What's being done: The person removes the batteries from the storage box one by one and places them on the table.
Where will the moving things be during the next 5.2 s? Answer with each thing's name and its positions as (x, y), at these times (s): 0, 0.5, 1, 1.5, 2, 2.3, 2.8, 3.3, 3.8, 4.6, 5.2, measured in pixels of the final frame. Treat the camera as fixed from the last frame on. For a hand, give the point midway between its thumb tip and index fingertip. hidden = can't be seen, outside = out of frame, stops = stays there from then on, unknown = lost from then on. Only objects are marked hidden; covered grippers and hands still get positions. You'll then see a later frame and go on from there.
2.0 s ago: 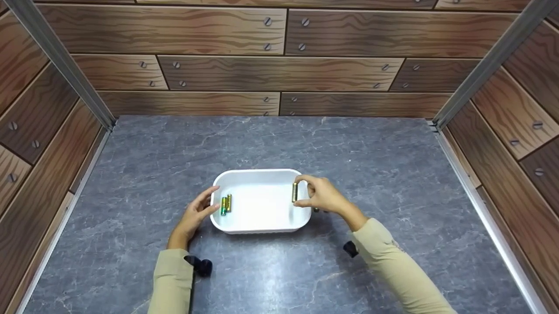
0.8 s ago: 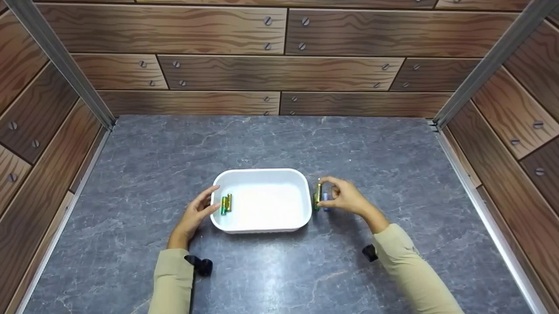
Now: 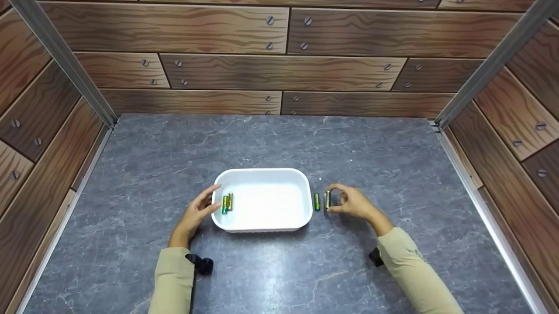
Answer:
right hand: (333, 204) (338, 206) (342, 206) (342, 206) (342, 205) (340, 201) (333, 198) (324, 196) (315, 197) (295, 202) (278, 207)

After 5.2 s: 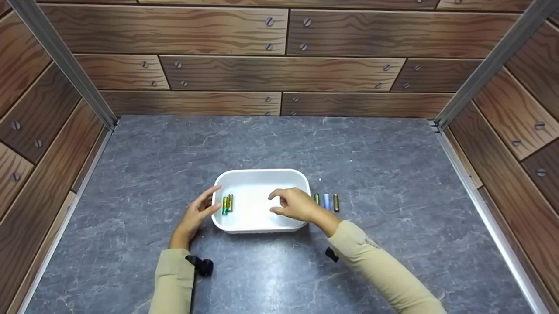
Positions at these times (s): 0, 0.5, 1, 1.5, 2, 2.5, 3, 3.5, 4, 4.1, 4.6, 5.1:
yellow-gold battery: (231, 203) (231, 203) (231, 203) (231, 203) (231, 203) (231, 203) (230, 203) (231, 204) (234, 203) (235, 203) (239, 201) (242, 198)
right hand: (278, 208) (267, 213) (260, 213) (251, 211) (246, 206) (242, 205) (240, 207) (241, 209) (245, 206) (245, 206) (249, 206) (251, 202)

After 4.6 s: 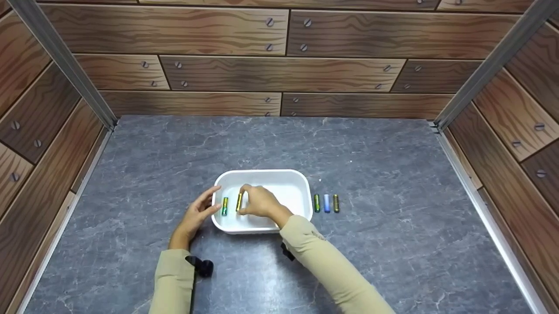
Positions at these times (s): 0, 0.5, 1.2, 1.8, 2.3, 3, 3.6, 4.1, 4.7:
yellow-gold battery: (239, 201) (242, 198) (249, 196) (262, 193) (271, 191) (283, 192) (294, 192) (304, 191) (315, 193)
right hand: (249, 207) (251, 203) (258, 201) (270, 198) (278, 195) (290, 196) (300, 197) (309, 196) (320, 198)

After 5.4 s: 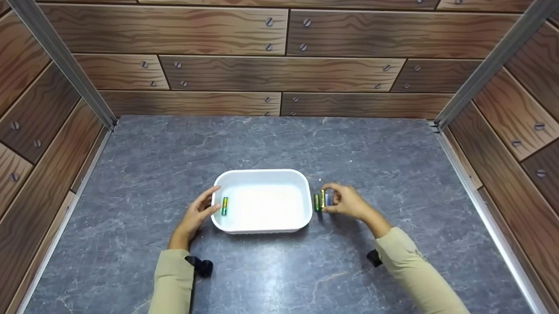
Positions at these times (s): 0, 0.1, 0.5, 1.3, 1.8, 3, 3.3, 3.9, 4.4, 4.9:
yellow-gold battery: (323, 199) (325, 200) (330, 201) (339, 202) (343, 202) stops
right hand: (329, 203) (330, 204) (336, 206) (346, 206) (349, 206) (349, 204) (344, 201) (324, 204) (312, 206) (291, 210)

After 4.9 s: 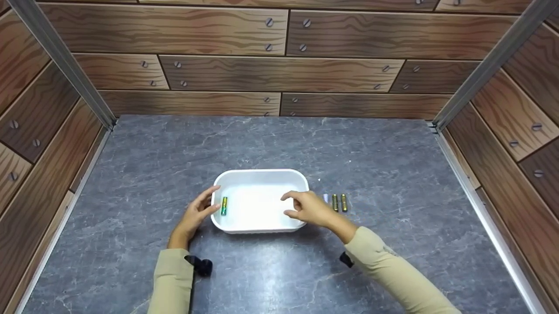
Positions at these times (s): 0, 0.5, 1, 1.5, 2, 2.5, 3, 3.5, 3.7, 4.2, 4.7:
right hand: (291, 209) (274, 212) (262, 214) (250, 213) (242, 212) (237, 208) stops

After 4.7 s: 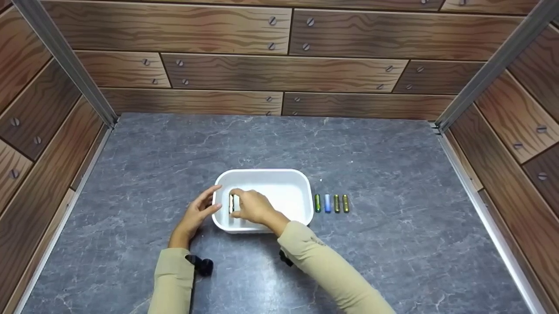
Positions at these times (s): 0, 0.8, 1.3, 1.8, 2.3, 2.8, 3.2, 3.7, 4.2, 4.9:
green and yellow battery: (231, 203) (245, 201) (258, 201) (266, 201) (280, 202) (293, 198) (302, 197) (312, 197) (321, 197) (332, 201)
right hand: (240, 207) (252, 205) (265, 204) (272, 205) (285, 205) (298, 203) (307, 201) (317, 201) (327, 201) (336, 204)

